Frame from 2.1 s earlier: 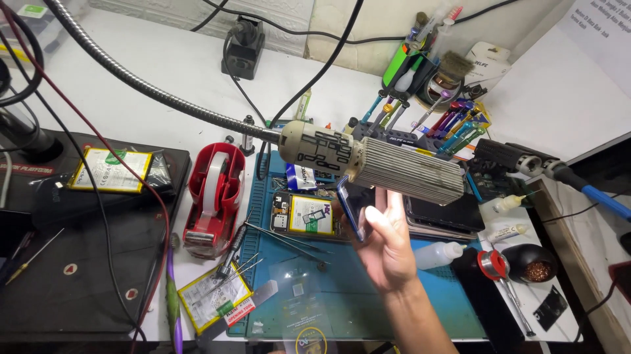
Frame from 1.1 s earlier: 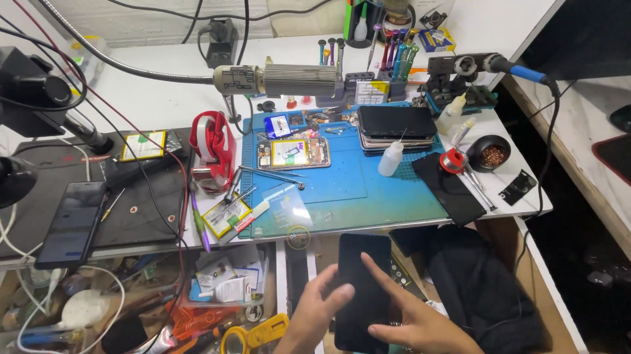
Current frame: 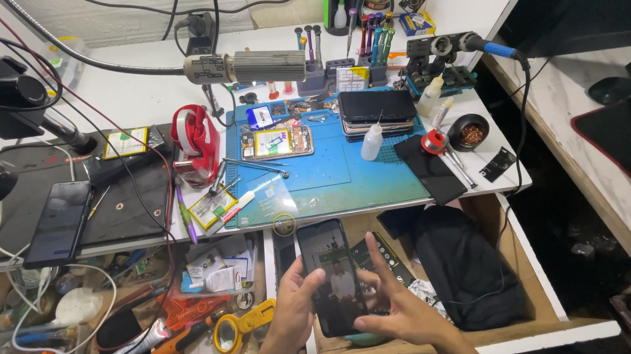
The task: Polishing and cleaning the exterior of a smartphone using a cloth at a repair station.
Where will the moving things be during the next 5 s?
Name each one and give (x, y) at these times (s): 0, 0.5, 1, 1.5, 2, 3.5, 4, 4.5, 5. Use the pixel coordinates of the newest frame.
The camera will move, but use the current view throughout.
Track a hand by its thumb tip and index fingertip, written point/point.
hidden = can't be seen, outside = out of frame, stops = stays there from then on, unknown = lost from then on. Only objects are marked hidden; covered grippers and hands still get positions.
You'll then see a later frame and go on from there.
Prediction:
black smartphone with blue edge: (332, 277) (331, 276) (341, 290) (343, 292) (341, 292) (355, 299) (350, 297) (349, 286) (356, 238)
left hand: (324, 271)/(325, 249) (318, 265)/(303, 239) (332, 274)/(328, 243) (336, 276)/(334, 244) (333, 279)/(328, 247) (345, 304)/(341, 263) (341, 301)/(335, 259) (341, 274)/(329, 244) (194, 290)/(206, 265)
right hand: (355, 315)/(369, 233) (371, 281)/(351, 256) (368, 274)/(375, 292) (369, 277)/(348, 278) (368, 278)/(365, 294) (364, 308)/(349, 270) (355, 301)/(340, 261) (350, 274)/(339, 235) (359, 231)/(353, 196)

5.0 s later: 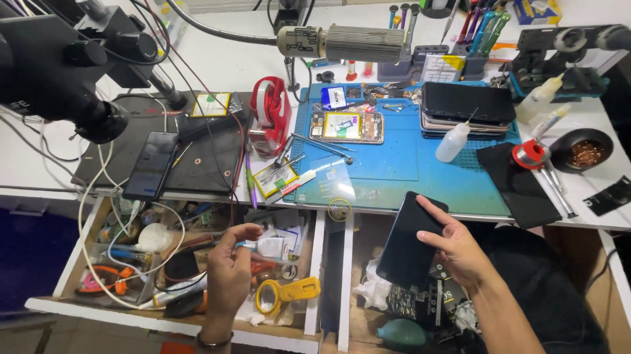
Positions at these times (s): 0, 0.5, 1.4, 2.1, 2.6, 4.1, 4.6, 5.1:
crumpled white cloth: (373, 289) (383, 286) (404, 186) (406, 183) stops
clear needle-tip squeeze bottle: (452, 143) (452, 143) (452, 143) (477, 145) (351, 202) (365, 196) (465, 142) (463, 149)
left hand: (250, 252)/(264, 231) (361, 292)/(362, 276) (392, 177)/(381, 174) (484, 156)/(479, 133) (367, 225)/(347, 207) (380, 219)/(361, 191) (477, 148)/(467, 130) (379, 164)/(421, 161)

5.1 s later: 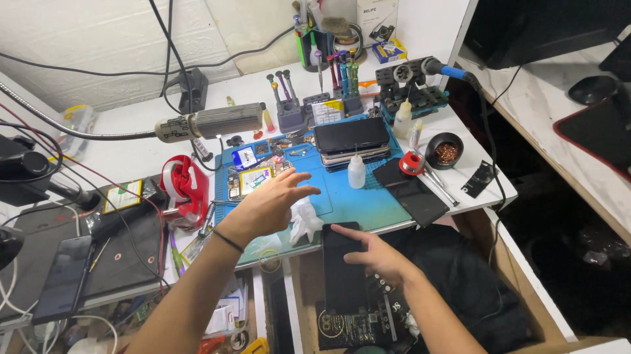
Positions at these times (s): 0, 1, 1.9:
crumpled white cloth: (304, 220) (257, 304) (268, 276)
left hand: (287, 205)/(321, 192) (279, 268)/(274, 268) (256, 240)/(262, 232)

